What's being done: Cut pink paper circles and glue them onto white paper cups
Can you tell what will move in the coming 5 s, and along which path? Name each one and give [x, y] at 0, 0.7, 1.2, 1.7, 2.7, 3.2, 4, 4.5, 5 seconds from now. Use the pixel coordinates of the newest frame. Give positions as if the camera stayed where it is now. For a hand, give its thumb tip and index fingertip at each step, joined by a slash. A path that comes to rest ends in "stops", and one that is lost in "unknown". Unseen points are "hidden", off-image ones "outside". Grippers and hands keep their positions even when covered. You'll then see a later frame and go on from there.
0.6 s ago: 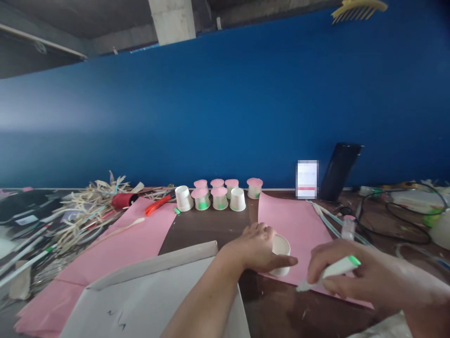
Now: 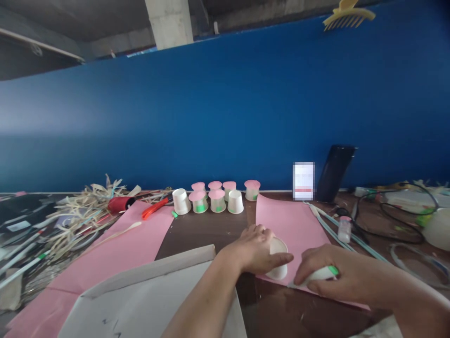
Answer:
white marker with green end: [318, 276] [313, 276] [311, 276] [308, 286] [301, 305] [287, 305] [269, 304] [260, 296] [259, 293]

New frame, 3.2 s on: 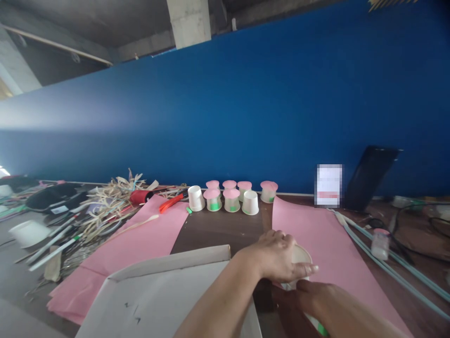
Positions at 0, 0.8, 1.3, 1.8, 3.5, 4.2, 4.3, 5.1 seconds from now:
white paper cup: [298, 267] [300, 264] [301, 263] [300, 264] [259, 227] [253, 234] stops
white marker with green end: [310, 320] [287, 316] [281, 306] [277, 302] [301, 295] [298, 254] stops
left hand: [320, 270]/[298, 245] [320, 271]/[298, 246] [320, 271]/[299, 245] [321, 272]/[299, 245] [270, 212]/[252, 216] [262, 218]/[247, 222] stops

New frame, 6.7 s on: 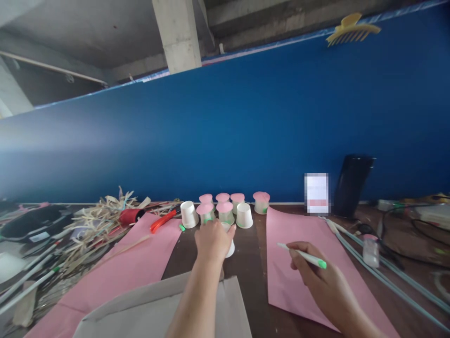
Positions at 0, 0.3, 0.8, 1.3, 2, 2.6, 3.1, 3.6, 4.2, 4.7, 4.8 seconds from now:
white marker with green end: [304, 255] [323, 245] [377, 230] [418, 236] outside outside stops
black-handled scissors: hidden hidden hidden hidden [390, 246] [390, 246] [385, 240] [418, 212] [283, 245] [288, 253] [292, 252]
left hand: [234, 224]/[221, 230] [230, 224]/[217, 227] [262, 237]/[262, 245] [268, 252]/[268, 257] [268, 255]/[267, 256] [268, 255]/[268, 255] [268, 256]/[268, 254] [271, 248]/[271, 252] [281, 232]/[281, 234] [291, 238]/[289, 241] [296, 241]/[293, 243]
right hand: [293, 250]/[290, 250] [307, 243]/[302, 235] [346, 231]/[341, 221] [381, 246]/[370, 237] [410, 267]/[397, 270] [416, 245]/[409, 252] [379, 241]/[382, 249] [423, 225]/[396, 219] [293, 272]/[292, 268] [293, 263]/[285, 241] [291, 265]/[283, 243]

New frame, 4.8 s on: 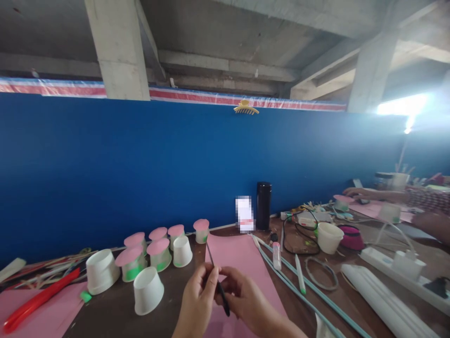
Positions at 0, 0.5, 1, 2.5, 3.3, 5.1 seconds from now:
pink paper sheet: [238, 265] [238, 265] [238, 265] [233, 291] [213, 253] [190, 241]
black-handled scissors: [218, 282] [237, 262] [237, 271] [264, 239] [255, 248] [228, 272]
left hand: [219, 269]/[220, 271] [192, 276]/[197, 281] [200, 283]/[200, 274] [203, 262]/[204, 267] [187, 252]/[187, 255] [174, 253]/[175, 243]
right hand: [215, 297]/[211, 274] [240, 272]/[235, 259] [242, 282]/[237, 281] [257, 249]/[260, 235] [249, 249]/[244, 245] [223, 278]/[220, 275]

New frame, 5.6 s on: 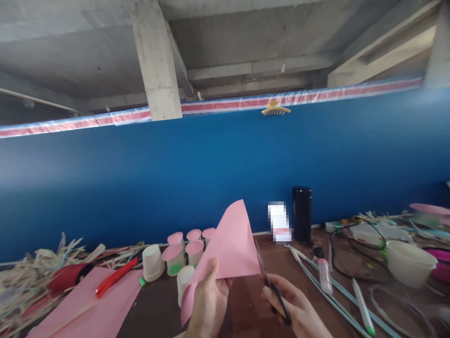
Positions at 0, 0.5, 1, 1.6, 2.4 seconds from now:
left hand: [218, 258]/[224, 244] [221, 257]/[230, 247] [221, 258]/[233, 251] [222, 259]/[224, 251] [216, 256]/[218, 248]
right hand: [265, 286]/[259, 280] [265, 290]/[258, 278] [263, 292]/[258, 276] [262, 292]/[255, 276] [260, 296]/[252, 280]

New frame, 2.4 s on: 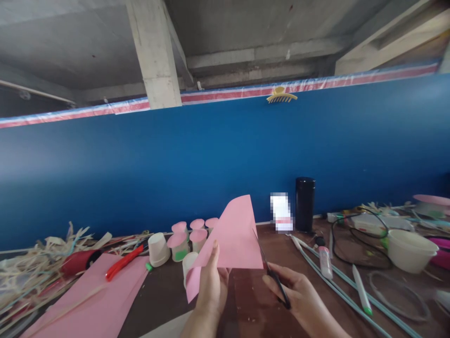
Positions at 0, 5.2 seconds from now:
pink paper sheet: [233, 241] [234, 251]
left hand: [221, 243]/[222, 236] [243, 257]/[240, 258]
right hand: [263, 279]/[256, 265] [264, 282]/[257, 275]

